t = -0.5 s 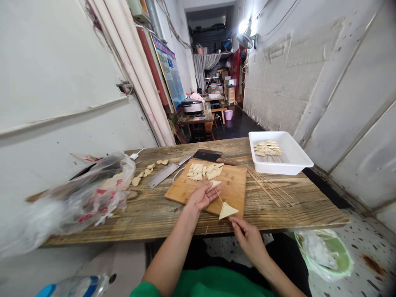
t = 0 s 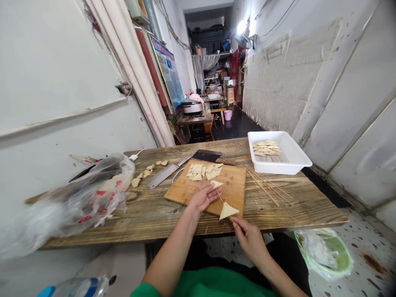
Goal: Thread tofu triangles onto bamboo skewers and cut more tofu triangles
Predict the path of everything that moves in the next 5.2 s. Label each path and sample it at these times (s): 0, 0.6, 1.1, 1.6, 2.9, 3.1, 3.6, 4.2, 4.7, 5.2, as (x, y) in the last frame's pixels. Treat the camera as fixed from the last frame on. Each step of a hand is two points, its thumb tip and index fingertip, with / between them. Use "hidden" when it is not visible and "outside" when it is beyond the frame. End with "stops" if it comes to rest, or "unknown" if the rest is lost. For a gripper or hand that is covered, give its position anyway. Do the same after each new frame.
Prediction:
bamboo skewer with tofu: (228, 210) (228, 210) (229, 210) (229, 209) (231, 202) (231, 202) (231, 202) (231, 203) (231, 203) (227, 210)
tofu triangle: (216, 184) (218, 186) (221, 188) (222, 188) (227, 193) (227, 193) (227, 193) (227, 193) (227, 193) (222, 199)
tofu triangle: hidden hidden hidden hidden (199, 176) (199, 176) (199, 177) (205, 185) (209, 189) (213, 185)
left hand: (214, 185)/(215, 184) (216, 183)/(218, 184) (218, 186)/(219, 186) (219, 186)/(220, 186) (203, 178)/(197, 175) (202, 177)/(197, 174) (202, 178)/(198, 175) (206, 187)/(206, 184) (208, 194)/(212, 186) (210, 184)/(209, 182)
right hand: (234, 223)/(227, 218) (235, 223)/(228, 218) (235, 223)/(228, 218) (235, 223)/(229, 217) (236, 213)/(231, 211) (236, 213)/(231, 211) (235, 213)/(231, 210) (235, 213)/(231, 210) (236, 213)/(230, 210) (234, 221)/(228, 217)

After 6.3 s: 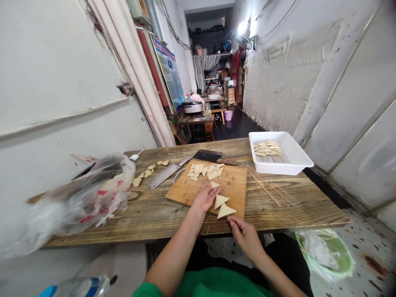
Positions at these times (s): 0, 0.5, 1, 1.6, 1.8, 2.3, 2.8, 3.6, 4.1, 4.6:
bamboo skewer with tofu: (225, 210) (225, 211) (225, 211) (226, 210) (226, 210) (226, 213) (226, 211) (227, 210) (227, 208) (241, 197)
tofu triangle: (221, 200) (221, 201) (221, 200) (223, 198) (222, 199) (222, 202) (222, 200) (222, 199) (223, 198) (237, 186)
tofu triangle: (215, 185) (215, 184) (216, 185) (218, 186) (217, 186) (215, 184) (216, 185) (218, 188) (220, 188) (233, 178)
right hand: (231, 221)/(225, 220) (231, 222)/(225, 221) (232, 222)/(226, 219) (233, 223)/(227, 219) (233, 224)/(227, 219) (234, 226)/(227, 221) (233, 223)/(226, 219) (234, 223)/(227, 218) (234, 221)/(227, 217) (251, 209)/(244, 205)

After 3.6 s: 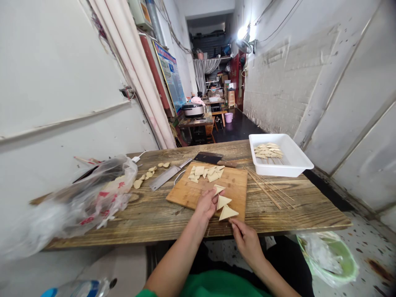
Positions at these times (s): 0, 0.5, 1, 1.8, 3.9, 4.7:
bamboo skewer with tofu: (227, 212) (227, 210) (241, 199) (268, 150) stops
tofu triangle: (223, 201) (224, 200) (238, 188) (266, 147) hidden hidden
tofu triangle: (218, 190) (220, 190) (233, 180) (264, 145) hidden hidden
bamboo skewer: hidden hidden hidden (265, 192) (265, 192) (252, 196)
tofu triangle: hidden hidden hidden hidden (217, 167) (206, 181)
left hand: (217, 189)/(216, 189) (218, 190)/(217, 190) (208, 189)/(207, 185) (209, 193)/(207, 187) (222, 171)/(225, 169) (209, 178)/(207, 177)
right hand: (234, 225)/(227, 220) (234, 223)/(227, 219) (251, 211)/(244, 207) (273, 149)/(276, 147) unknown

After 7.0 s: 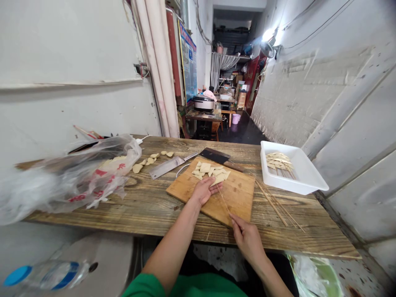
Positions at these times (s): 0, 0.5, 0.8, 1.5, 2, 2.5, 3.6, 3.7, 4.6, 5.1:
bamboo skewer: (226, 205) (225, 204) (225, 204) (224, 202) (222, 196) (233, 197) (239, 205) (238, 204) (228, 208) (225, 206)
tofu triangle: (218, 181) (218, 181) (217, 181) (217, 181) (218, 182) (229, 187) (236, 195) (234, 195) (224, 199) (220, 196)
tofu triangle: hidden hidden hidden hidden hidden (205, 164) (213, 177) stops
left hand: (215, 178)/(216, 178) (217, 180)/(217, 180) (216, 179)/(216, 179) (215, 179)/(216, 179) (216, 179)/(217, 180) (212, 166)/(212, 160) (212, 177)/(211, 173) (209, 175)/(210, 173) (211, 176)/(213, 173) (210, 175)/(212, 176)
right hand: (234, 222)/(227, 214) (233, 220)/(227, 214) (232, 219)/(226, 213) (229, 214)/(224, 207) (226, 202)/(221, 198) (239, 210)/(233, 205) (245, 221)/(238, 216) (244, 221)/(237, 216) (236, 224)/(229, 218) (233, 223)/(226, 216)

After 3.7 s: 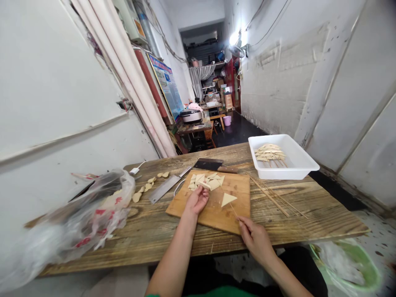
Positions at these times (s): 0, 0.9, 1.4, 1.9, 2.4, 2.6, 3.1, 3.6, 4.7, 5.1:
bamboo skewer: (233, 208) (225, 214) (222, 213) (221, 213) (221, 213) (221, 213) (220, 211) (218, 208) (239, 202) (237, 203)
tofu triangle: (228, 199) (219, 206) (215, 204) (215, 204) (215, 205) (215, 204) (214, 202) (213, 200) (236, 195) (233, 195)
tofu triangle: (205, 186) (206, 188) (205, 188) (206, 189) (207, 189) (207, 190) (208, 189) (208, 190) (232, 188) (228, 186)
left hand: (203, 186)/(203, 184) (204, 186)/(206, 183) (203, 185)/(205, 186) (204, 185)/(205, 186) (205, 186)/(207, 186) (206, 186)/(207, 186) (207, 187)/(208, 187) (206, 186)/(208, 186) (220, 186)/(217, 183) (231, 188)/(230, 187)
right hand: (241, 223)/(235, 219) (234, 229)/(228, 224) (231, 228)/(225, 223) (230, 227)/(224, 222) (230, 227)/(224, 222) (229, 225)/(223, 221) (228, 223)/(222, 219) (225, 220)/(220, 216) (247, 218)/(242, 214) (245, 218)/(239, 214)

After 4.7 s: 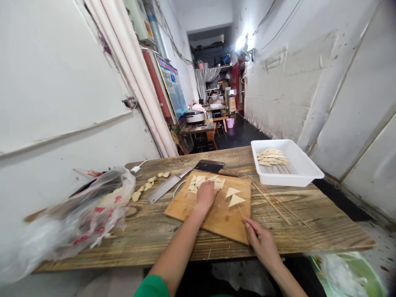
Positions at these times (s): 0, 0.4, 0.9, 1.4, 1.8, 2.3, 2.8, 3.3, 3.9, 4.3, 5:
bamboo skewer: (239, 207) (237, 207) (236, 209) (233, 212) (235, 211) (240, 209) (243, 210) (243, 211) (235, 217) (233, 218) (227, 224)
tofu triangle: (236, 200) (233, 199) (233, 201) (231, 207) (233, 206) (239, 205) (241, 207) (242, 207) (233, 213) (232, 214) (225, 219)
tofu triangle: (232, 191) (228, 189) (228, 190) (225, 194) (230, 198) (235, 196) (237, 197) (238, 197) (227, 202) (226, 203) (220, 208)
tofu triangle: hidden hidden hidden hidden (213, 179) (216, 179) (219, 179) (212, 177) (210, 191) (207, 197) (209, 192)
left hand: (220, 189)/(217, 186) (231, 192)/(230, 190) (231, 197)/(230, 197) (223, 189)/(224, 190) (225, 193)/(229, 194) (222, 186)/(222, 181) (220, 180)/(222, 182) (213, 180)/(216, 176) (211, 192)/(210, 186) (206, 187)/(212, 186) (207, 190)/(207, 190)
right hand: (247, 224)/(241, 219) (245, 224)/(239, 219) (242, 227)/(235, 221) (241, 230)/(234, 225) (242, 228)/(236, 224) (248, 226)/(242, 222) (250, 228)/(245, 223) (250, 228)/(244, 224) (244, 239)/(237, 232) (244, 240)/(236, 233) (238, 244)/(231, 238)

